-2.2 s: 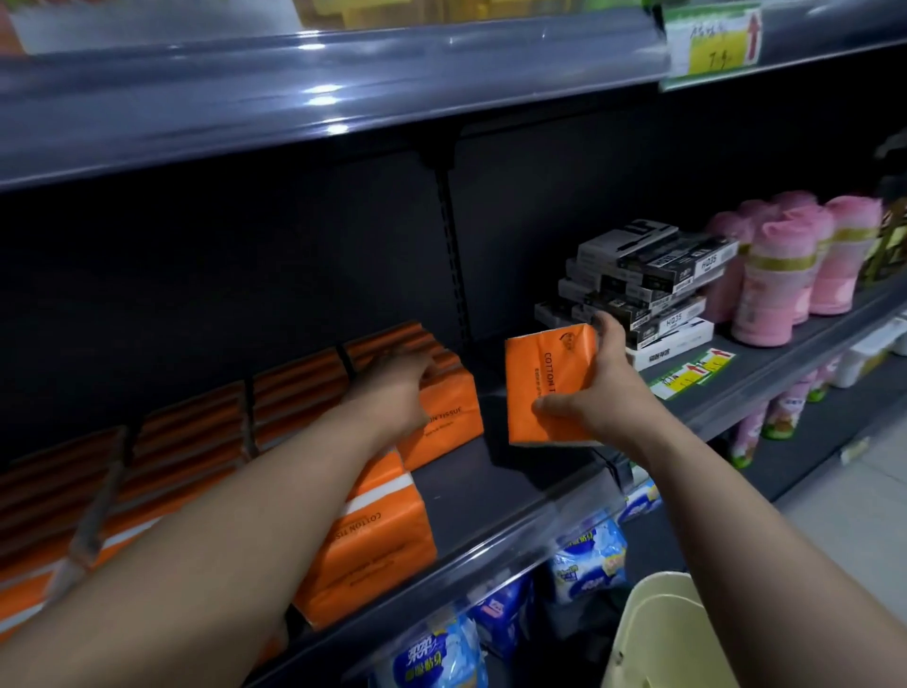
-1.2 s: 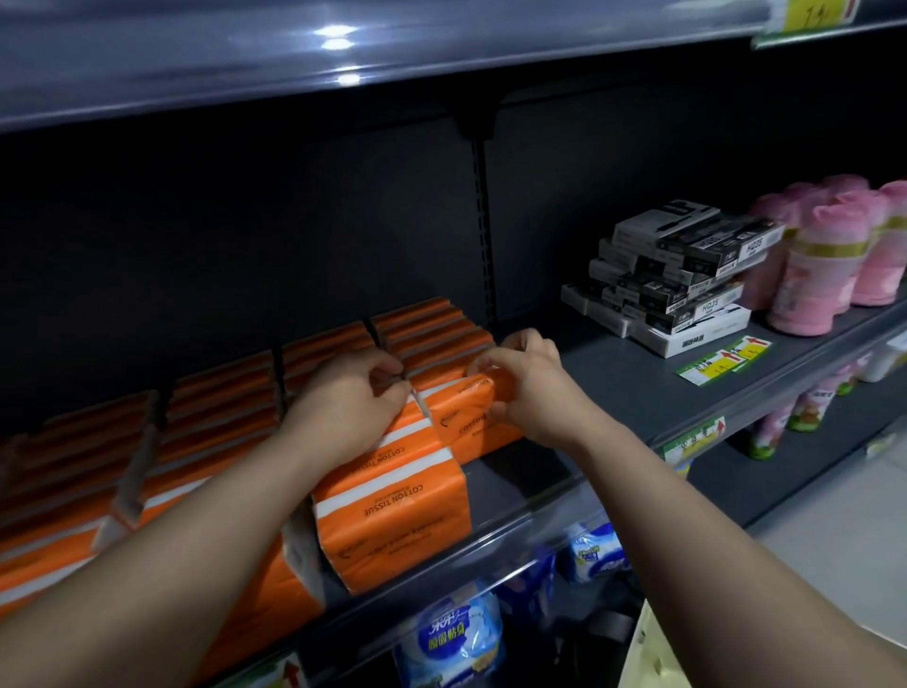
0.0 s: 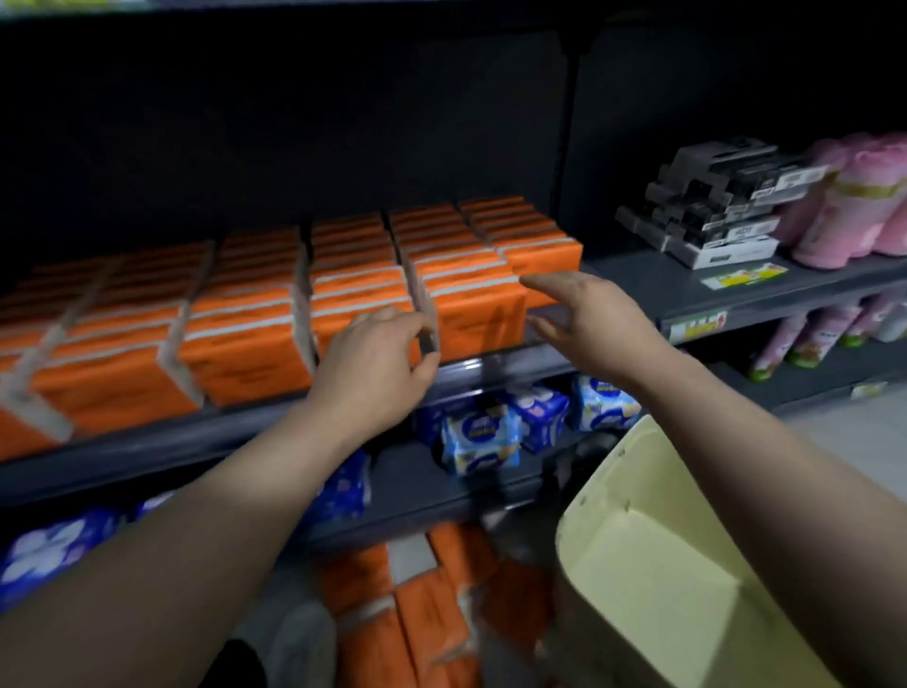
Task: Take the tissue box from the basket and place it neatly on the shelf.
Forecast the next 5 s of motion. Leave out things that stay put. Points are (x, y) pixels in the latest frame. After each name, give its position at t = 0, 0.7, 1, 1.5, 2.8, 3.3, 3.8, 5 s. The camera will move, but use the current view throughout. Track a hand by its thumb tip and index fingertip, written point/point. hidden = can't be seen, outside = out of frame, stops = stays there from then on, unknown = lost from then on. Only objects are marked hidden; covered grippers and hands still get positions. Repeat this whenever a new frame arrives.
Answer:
orange tissue pack: (374, 650) (374, 650) (374, 650) (372, 686) (343, 584) (318, 496) (390, 327) (554, 282)
orange tissue pack: (453, 672) (453, 672) (453, 672) (453, 672) (450, 650) (478, 513) (554, 353) (652, 251)
left hand: (434, 354)/(432, 329) (368, 622)/(364, 595) (379, 644)/(381, 603) (362, 677)/(358, 656) (350, 573)/(325, 549) (316, 468)/(286, 457) (375, 319)/(333, 301) (535, 279)/(510, 247)
right hand: (532, 316)/(522, 277) (451, 604)/(452, 564) (456, 641)/(453, 598) (464, 662)/(460, 622) (435, 647)/(465, 596) (474, 494)/(501, 464) (544, 343)/(576, 301) (659, 245)/(671, 214)

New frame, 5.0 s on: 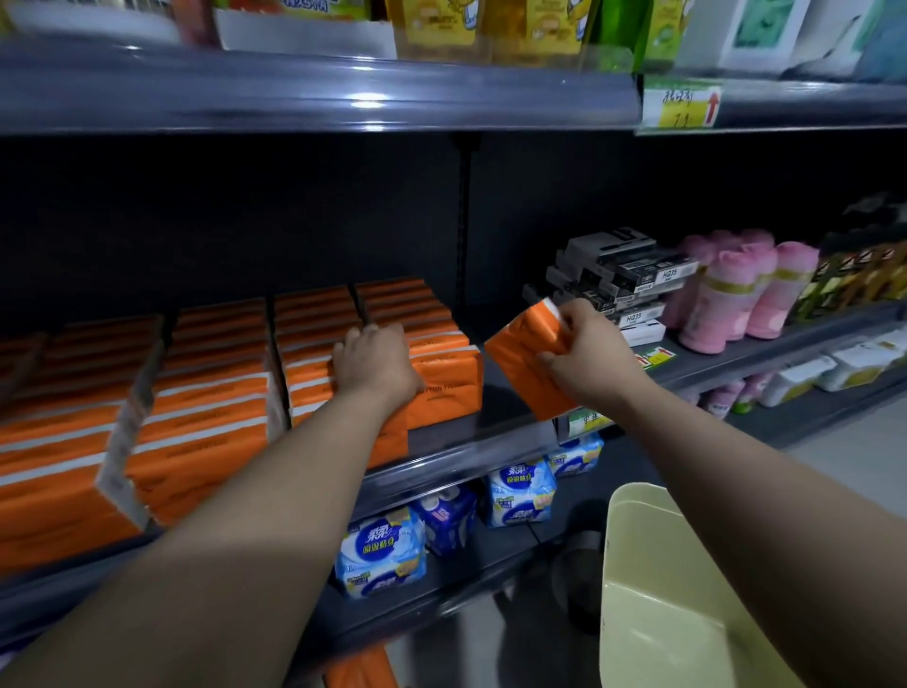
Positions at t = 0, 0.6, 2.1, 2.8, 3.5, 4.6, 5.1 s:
orange tissue pack: (442, 386) (440, 361) stops
orange tissue pack: (536, 359) (455, 397) stops
orange tissue pack: outside outside outside outside outside outside (377, 499)
orange tissue pack: outside outside outside outside outside outside (569, 441)
left hand: (424, 380)/(399, 345) (379, 371)/(370, 361) outside/(262, 663) outside outside (306, 686)/(260, 632) (355, 420)/(319, 401)
right hand: (541, 353)/(552, 321) (461, 396)/(440, 365) outside/(377, 630) outside outside outside/(443, 685) (578, 438)/(547, 397)

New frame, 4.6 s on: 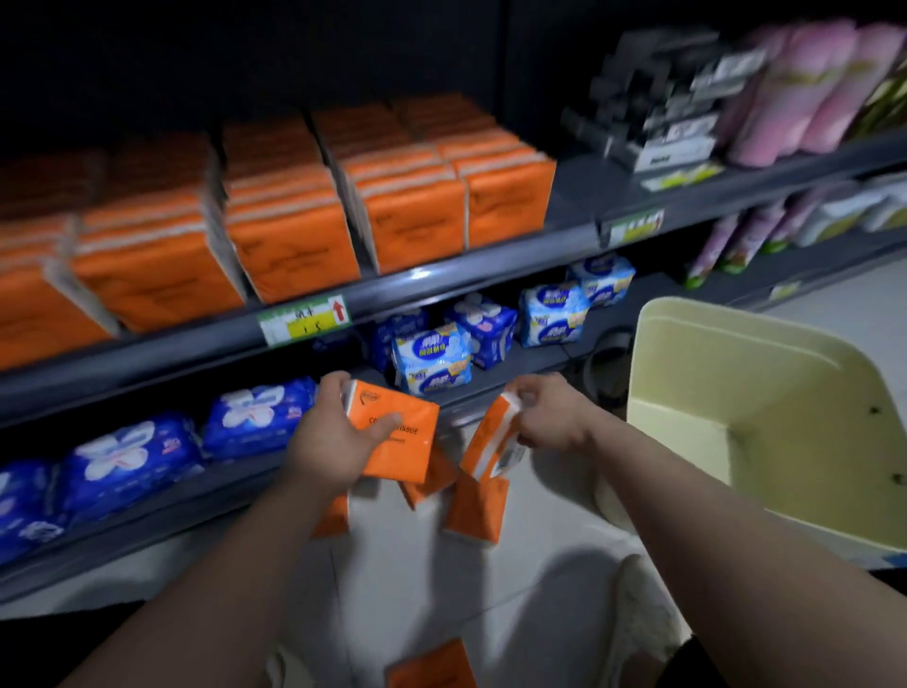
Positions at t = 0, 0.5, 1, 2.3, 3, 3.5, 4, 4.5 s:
orange tissue pack: (393, 431) (461, 209) (530, 56) (498, 104) (499, 84) stops
orange tissue pack: (490, 437) (632, 159) (633, 58) (549, 113) (504, 123) (554, 100) (528, 118) (501, 127)
left hand: (397, 413)/(354, 381) (434, 167)/(398, 154) (519, 45)/(490, 32) (480, 89)/(466, 78) (463, 87)/(458, 85) (468, 90)/(464, 88) (469, 104)/(460, 100) (468, 104)/(458, 100)
right hand: (516, 424)/(503, 418) (638, 184)/(612, 141) (642, 70)/outside (567, 116)/(567, 85) (525, 115)/(523, 106) (558, 75)/(562, 48) (547, 131)/(550, 102) (538, 106)/(519, 87)

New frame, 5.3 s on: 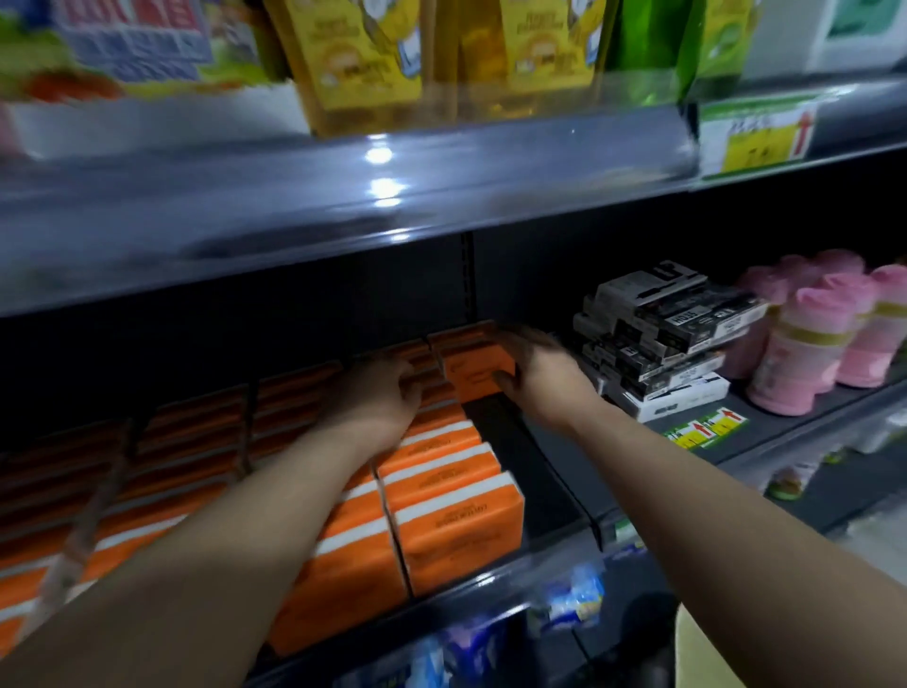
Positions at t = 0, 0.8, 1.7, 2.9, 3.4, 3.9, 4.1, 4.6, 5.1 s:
orange tissue pack: hidden outside outside outside outside outside outside (496, 370) (501, 372)
orange tissue pack: hidden outside outside outside outside outside outside (630, 396) (593, 373)
left hand: (419, 377)/(413, 364) outside outside outside outside outside outside (473, 358)/(440, 336) (482, 370)/(473, 346)
right hand: (502, 380)/(489, 337) outside outside outside outside outside/(574, 677) (633, 588)/(651, 551) (622, 375)/(656, 373) (595, 362)/(621, 353)

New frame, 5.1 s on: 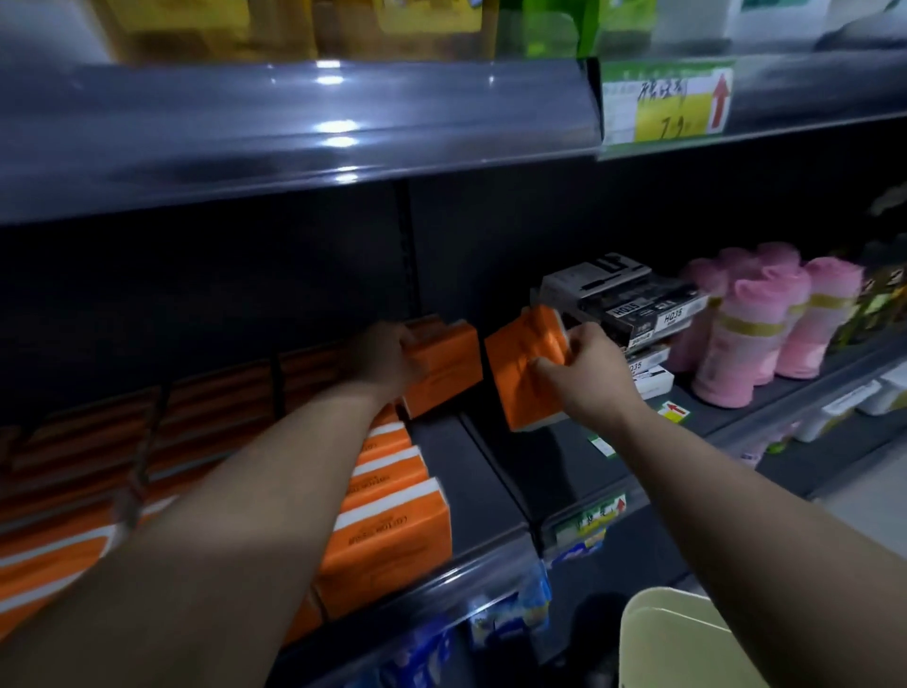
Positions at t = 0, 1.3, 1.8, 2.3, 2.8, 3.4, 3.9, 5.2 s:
orange tissue pack: (530, 367) (436, 402) (445, 385) stops
left hand: (421, 367)/(412, 341) (374, 374)/(370, 359) (365, 377)/(361, 356) (242, 537)/(242, 493) outside outside outside outside
right hand: (534, 357)/(561, 346) (451, 390)/(426, 362) (449, 386)/(423, 353) (379, 519)/(361, 447) outside outside outside outside

